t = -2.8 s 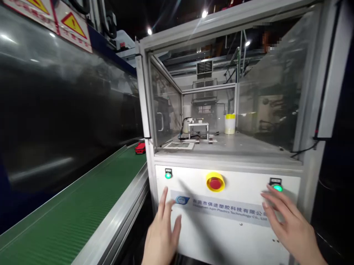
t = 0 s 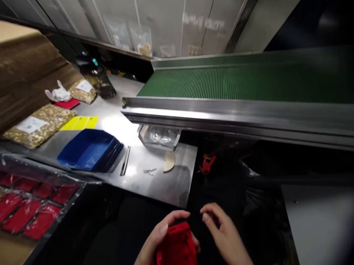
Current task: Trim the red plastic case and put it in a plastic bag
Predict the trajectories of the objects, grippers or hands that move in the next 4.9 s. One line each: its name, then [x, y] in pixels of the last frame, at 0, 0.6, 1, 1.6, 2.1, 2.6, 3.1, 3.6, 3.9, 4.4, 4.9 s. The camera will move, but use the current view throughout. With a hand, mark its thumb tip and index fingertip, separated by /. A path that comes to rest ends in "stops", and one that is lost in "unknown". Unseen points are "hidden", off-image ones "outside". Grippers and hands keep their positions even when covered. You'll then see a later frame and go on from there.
red plastic case with black trim: [177, 248] outside outside outside outside outside outside outside outside outside outside
metal nail clipper: [150, 172] [150, 172] [150, 172] [150, 172] [150, 172] [150, 172] [150, 172] [150, 172] [151, 175] [182, 236] [177, 247]
left hand: [166, 231]/[195, 227] outside outside outside/[206, 258] outside/[206, 252] outside/[206, 252] outside/[202, 254] outside/[189, 241] outside/[175, 231] [177, 252]/[178, 218] [184, 260]/[182, 222]
right hand: [202, 221]/[199, 222] [200, 239]/outside [196, 228]/[199, 258] [192, 222]/[190, 254] [199, 225]/[196, 254] [214, 225]/[210, 252] [231, 204]/[228, 227] [155, 177]/[155, 168] [153, 176]/[153, 173] [181, 237]/[178, 227] [183, 250]/[176, 237]

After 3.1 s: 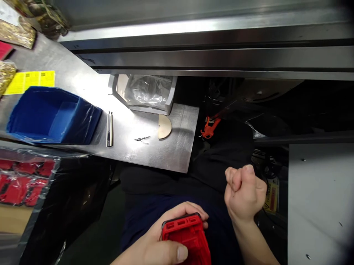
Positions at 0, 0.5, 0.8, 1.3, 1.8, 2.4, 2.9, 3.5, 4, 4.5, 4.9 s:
red plastic case with black trim: [186, 241] [177, 260] [166, 250] [174, 227] [179, 230] [183, 229] [175, 217] [179, 226] [179, 248] stops
metal nail clipper: [142, 139] [142, 139] [141, 143] [179, 201] [175, 211] [195, 189] [176, 217] [186, 203] [174, 215] [173, 215] [197, 160]
left hand: [187, 262]/[203, 221] outside/[188, 212] outside/[171, 199] [172, 228]/[175, 185] [182, 233]/[179, 187] [182, 234]/[179, 184] [185, 253]/[180, 185] [176, 236]/[180, 186] [169, 244]/[187, 198] stops
right hand: [240, 169]/[233, 192] [144, 145]/[143, 134] [141, 144]/[141, 141] [178, 207]/[174, 198] [181, 219]/[172, 209] [195, 201]/[192, 193] [180, 223]/[173, 215] [192, 210]/[187, 202] [183, 227]/[175, 220] [184, 225]/[177, 217] [194, 166]/[197, 155]

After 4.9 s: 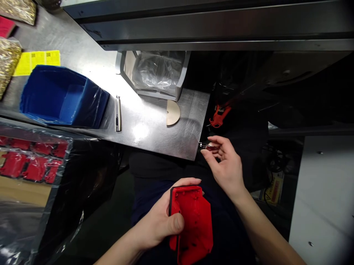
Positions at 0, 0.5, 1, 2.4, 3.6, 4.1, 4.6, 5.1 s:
red plastic case with black trim: [191, 223] [193, 219] [183, 209] [167, 195] [187, 183] [185, 183] [179, 185] [181, 167]
metal nail clipper: [207, 146] [187, 143] [150, 117] stops
left hand: [183, 220]/[198, 182] [194, 225]/[195, 181] [184, 212]/[183, 178] [157, 160]/[163, 173] [182, 179]/[187, 164] [174, 172]/[186, 164] [174, 158]/[185, 166] [174, 167]/[175, 149]
right hand: [204, 151]/[208, 141] [185, 145]/[187, 143] [150, 122]/[154, 117] [177, 213]/[170, 211] [191, 186]/[185, 191] [188, 187]/[183, 193] [180, 204]/[177, 192] [183, 179]/[181, 185]

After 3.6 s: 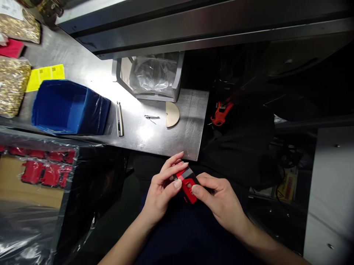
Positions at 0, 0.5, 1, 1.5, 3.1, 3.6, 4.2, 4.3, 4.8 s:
red plastic case with black trim: [188, 185] [186, 185] [181, 187] [181, 169] [182, 192] [161, 204] [160, 202] [159, 201] [168, 197]
cream half-round pad: [173, 114] [173, 114] [173, 114] [173, 114] [173, 114] [173, 114] [176, 144] [184, 154] [173, 202]
left hand: [182, 182]/[187, 166] [174, 175]/[186, 166] [174, 160]/[186, 168] [175, 170]/[175, 151] [154, 191]/[172, 152] [145, 176]/[161, 175] [149, 179]/[168, 176] [148, 175]/[170, 172] [160, 170]/[180, 173]
right hand: [192, 188]/[186, 194] [189, 190]/[185, 195] [181, 207]/[179, 194] [184, 181]/[182, 187] [191, 171]/[183, 174] [176, 120]/[182, 117] [175, 147]/[177, 143] [180, 158]/[181, 153] [177, 208]/[185, 203]

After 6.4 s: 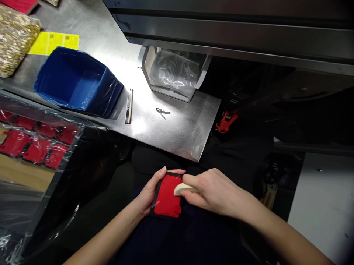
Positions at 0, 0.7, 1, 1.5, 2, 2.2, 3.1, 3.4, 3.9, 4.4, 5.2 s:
cream half-round pad: [184, 189] [181, 200] [181, 198] [185, 190] [179, 194] [186, 190] [183, 194] [199, 175] [177, 194] [184, 197] [183, 194]
left hand: [167, 167]/[183, 172] [167, 167]/[183, 172] [167, 166]/[183, 172] [167, 166]/[182, 171] [168, 167]/[183, 172] [168, 167]/[182, 171] [167, 167]/[182, 172] [162, 166]/[181, 170] [166, 165]/[183, 170] [173, 163]/[182, 171] [174, 164]/[184, 173]
right hand: [182, 196]/[188, 196] [183, 198]/[193, 200] [184, 198]/[192, 199] [184, 193]/[188, 194] [183, 195]/[188, 195] [185, 194]/[188, 194] [182, 193]/[186, 195] [192, 176]/[194, 174] [183, 201]/[183, 198] [190, 203]/[186, 198] [191, 201]/[188, 198]

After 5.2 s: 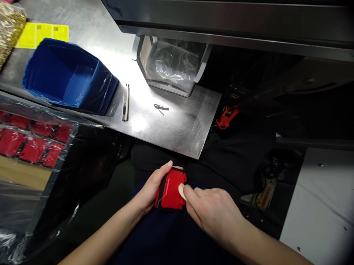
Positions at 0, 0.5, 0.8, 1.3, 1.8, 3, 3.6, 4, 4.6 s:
red plastic case with black trim: [171, 189] [171, 189] [170, 189] [172, 187] [174, 187] [168, 189] [161, 179] [154, 182] [143, 185]
cream half-round pad: [183, 191] [182, 193] [184, 184] [184, 190] [186, 190] [201, 169] [184, 139] [184, 120] [184, 120]
orange air blow gun: [227, 118] [227, 118] [227, 118] [227, 118] [227, 118] [227, 118] [227, 118] [225, 117] [222, 166]
left hand: [173, 161]/[183, 170] [171, 161]/[183, 169] [168, 160]/[180, 168] [172, 158]/[185, 170] [181, 159]/[185, 176] [169, 159]/[184, 168] [157, 154]/[173, 159] [143, 158]/[167, 157] [137, 176]/[153, 161]
right hand: [191, 198]/[188, 196] [189, 200]/[187, 198] [190, 191]/[189, 192] [189, 192]/[184, 191] [192, 187]/[189, 188] [202, 171]/[199, 166] [181, 139]/[183, 133] [228, 118]/[223, 114] [228, 159]/[217, 157]

